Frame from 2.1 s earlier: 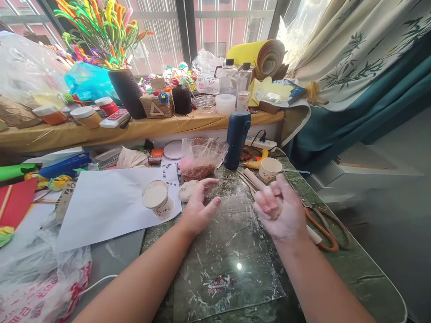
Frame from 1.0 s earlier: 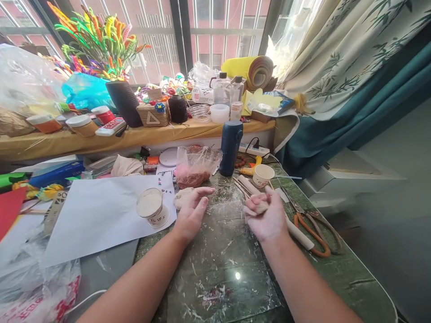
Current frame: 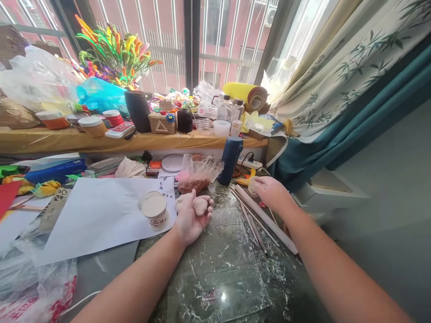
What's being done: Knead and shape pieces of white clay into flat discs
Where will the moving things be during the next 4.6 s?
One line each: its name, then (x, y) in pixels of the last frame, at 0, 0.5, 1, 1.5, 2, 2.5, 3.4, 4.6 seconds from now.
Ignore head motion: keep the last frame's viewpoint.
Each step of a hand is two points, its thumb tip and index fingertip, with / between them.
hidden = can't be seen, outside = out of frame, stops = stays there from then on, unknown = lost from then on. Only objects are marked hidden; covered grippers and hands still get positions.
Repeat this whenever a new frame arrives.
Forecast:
small lump of white clay: (200, 205) (205, 211) (205, 211) (205, 211) (205, 211) (205, 214) (204, 215) (201, 210)
left hand: (200, 191)/(208, 200) (203, 198)/(212, 202) (204, 198)/(211, 201) (203, 200)/(210, 201) (203, 200)/(210, 200) (203, 199)/(210, 201) (206, 205)/(208, 205) (198, 194)/(203, 205)

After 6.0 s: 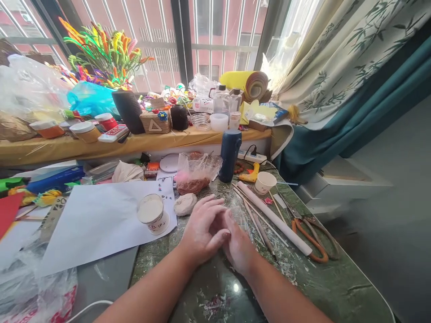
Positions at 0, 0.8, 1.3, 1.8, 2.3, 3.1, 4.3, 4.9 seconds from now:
small lump of white clay: (236, 228) (238, 231) (230, 224) (224, 218) (218, 212) (216, 227) (221, 214) (228, 238)
left hand: (228, 230)/(226, 210) (224, 223)/(225, 206) (213, 211)/(213, 226) (231, 231)/(231, 225) (227, 224)/(223, 205) (225, 230)/(236, 230) (204, 205)/(210, 200) (216, 217)/(219, 216)
right hand: (229, 208)/(210, 211) (238, 199)/(235, 222) (227, 203)/(202, 210) (226, 205)/(217, 207) (224, 206)/(216, 206) (222, 221)/(213, 250) (222, 211)/(219, 197) (225, 205)/(227, 226)

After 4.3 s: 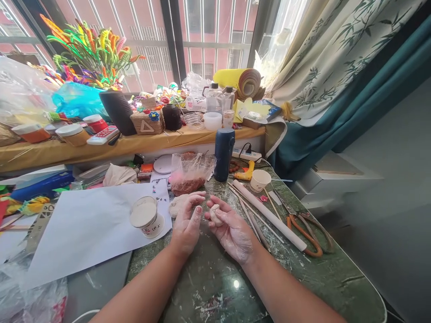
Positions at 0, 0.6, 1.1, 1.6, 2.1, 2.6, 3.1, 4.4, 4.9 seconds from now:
small lump of white clay: (215, 215) (223, 239) (190, 210) (189, 220) (226, 227) (223, 221) (190, 207) (187, 205) (219, 212)
left hand: (199, 206)/(205, 201) (211, 218)/(214, 217) (196, 205)/(202, 211) (183, 200)/(193, 217) (210, 223)/(215, 203) (210, 215)/(210, 206) (197, 200)/(197, 191) (195, 199)/(198, 217) (212, 224)/(220, 213)
right hand: (216, 211)/(214, 198) (219, 206)/(222, 226) (230, 202)/(208, 200) (219, 204)/(206, 210) (234, 201)/(221, 212) (227, 202)/(220, 215) (231, 199)/(219, 200) (219, 203)/(201, 213) (228, 201)/(217, 204)

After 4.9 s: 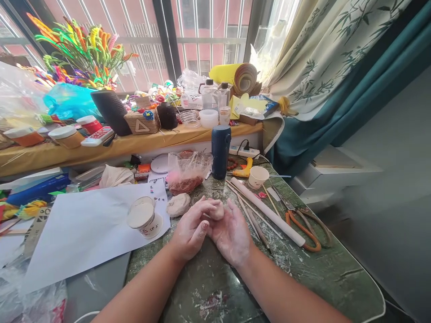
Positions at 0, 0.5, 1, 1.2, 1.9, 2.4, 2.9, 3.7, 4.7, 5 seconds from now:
small lump of white clay: (215, 211) (229, 224) (194, 213) (191, 210) (212, 223) (216, 217) (213, 228) (208, 220) (216, 222) (215, 224)
left hand: (208, 223)/(217, 212) (193, 204)/(201, 205) (203, 207)/(206, 199) (197, 206)/(200, 202) (195, 208)/(203, 200) (217, 233)/(219, 204) (221, 226)/(225, 215) (202, 204)/(215, 209) (218, 238)/(220, 204) (220, 246)/(223, 210)
right hand: (225, 199)/(214, 203) (223, 200)/(225, 220) (225, 201)/(220, 206) (215, 204)/(210, 206) (209, 208)/(204, 219) (214, 202)/(202, 218) (220, 205)/(212, 229) (200, 227)/(200, 224) (214, 207)/(213, 231) (225, 202)/(213, 234)

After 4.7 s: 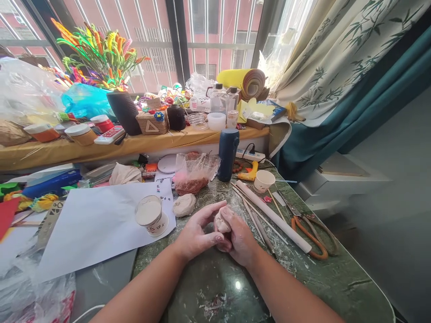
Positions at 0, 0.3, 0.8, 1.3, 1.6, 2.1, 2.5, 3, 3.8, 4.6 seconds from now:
small lump of white clay: (222, 223) (221, 225) (217, 225) (221, 223) (212, 229) (219, 219) (218, 216) (225, 228) (197, 212) (234, 224)
left hand: (225, 239)/(226, 206) (227, 246)/(229, 211) (226, 224)/(231, 218) (223, 234)/(232, 214) (226, 234)/(231, 211) (225, 229)/(227, 207) (212, 213)/(217, 201) (208, 209)/(216, 203) (196, 198)/(202, 209) (210, 212)/(217, 205)
right hand: (221, 208)/(219, 231) (232, 203)/(219, 234) (225, 207)/(219, 236) (223, 210)/(221, 234) (212, 220)/(216, 240) (228, 204)/(216, 231) (227, 207)/(213, 206) (220, 209)/(224, 234) (230, 207)/(206, 220) (244, 195)/(237, 215)

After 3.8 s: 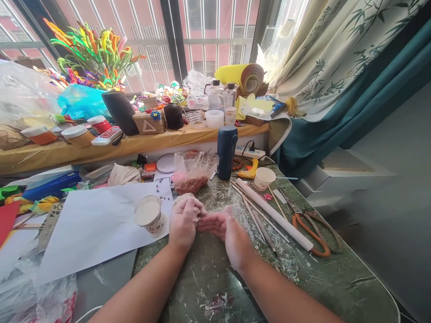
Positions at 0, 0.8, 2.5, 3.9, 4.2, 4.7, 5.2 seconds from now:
small lump of white clay: (196, 212) (234, 223) hidden (218, 221) (225, 231) (215, 220) hidden
left hand: (195, 198)/(201, 208) (209, 212)/(217, 205) unknown
right hand: (229, 206)/(206, 219) (243, 193)/(237, 214) (222, 204)/(210, 202) (221, 207)/(217, 217) (223, 210)/(226, 230) (227, 200)/(215, 214) (219, 206)/(204, 209)

